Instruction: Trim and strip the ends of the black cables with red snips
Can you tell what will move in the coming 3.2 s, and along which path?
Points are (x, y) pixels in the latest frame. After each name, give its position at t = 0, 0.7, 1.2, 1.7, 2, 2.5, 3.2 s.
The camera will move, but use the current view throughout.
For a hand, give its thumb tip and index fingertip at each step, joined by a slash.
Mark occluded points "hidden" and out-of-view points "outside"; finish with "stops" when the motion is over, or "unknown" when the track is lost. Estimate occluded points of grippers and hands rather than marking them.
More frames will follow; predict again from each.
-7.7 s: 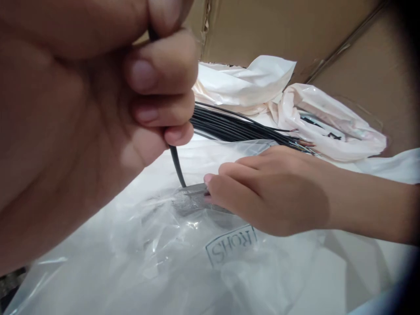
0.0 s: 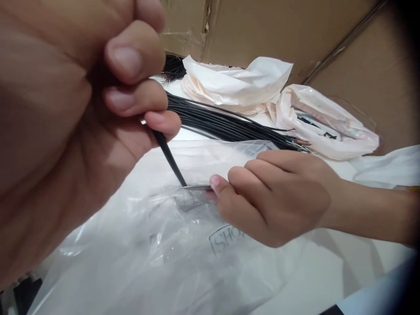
red snips: (206, 189) (204, 186) (204, 186) (204, 186) (209, 184) (210, 178) (205, 206)
right hand: (218, 185)/(231, 193) (225, 183)/(232, 193) (246, 181)/(239, 200) (241, 178)/(236, 191) (237, 179)/(231, 184) (228, 174)/(234, 183) (238, 197)/(233, 206)

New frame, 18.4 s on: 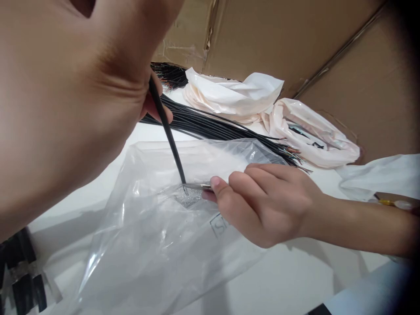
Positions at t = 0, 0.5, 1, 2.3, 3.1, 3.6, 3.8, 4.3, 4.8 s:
red snips: (209, 188) (212, 190) (228, 181) hidden hidden hidden hidden hidden hidden
right hand: (214, 186)/(224, 192) (212, 190)/(225, 192) (212, 188)/(235, 185) unknown

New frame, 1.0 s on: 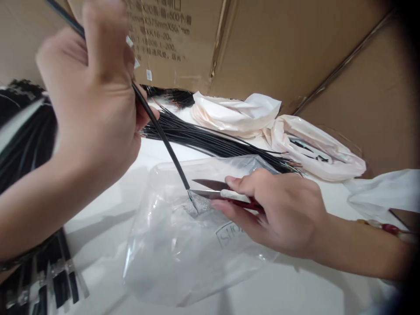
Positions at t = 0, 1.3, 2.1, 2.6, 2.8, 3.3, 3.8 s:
black cable with foil end: hidden (54, 31) (89, 67) (91, 62) (94, 65) (108, 73) (98, 65)
red snips: (230, 194) (223, 197) (235, 195) (248, 215) (239, 215) (234, 221) (244, 214)
right hand: (217, 200)/(236, 197) (203, 201)/(224, 199) (210, 207)/(244, 206) unknown

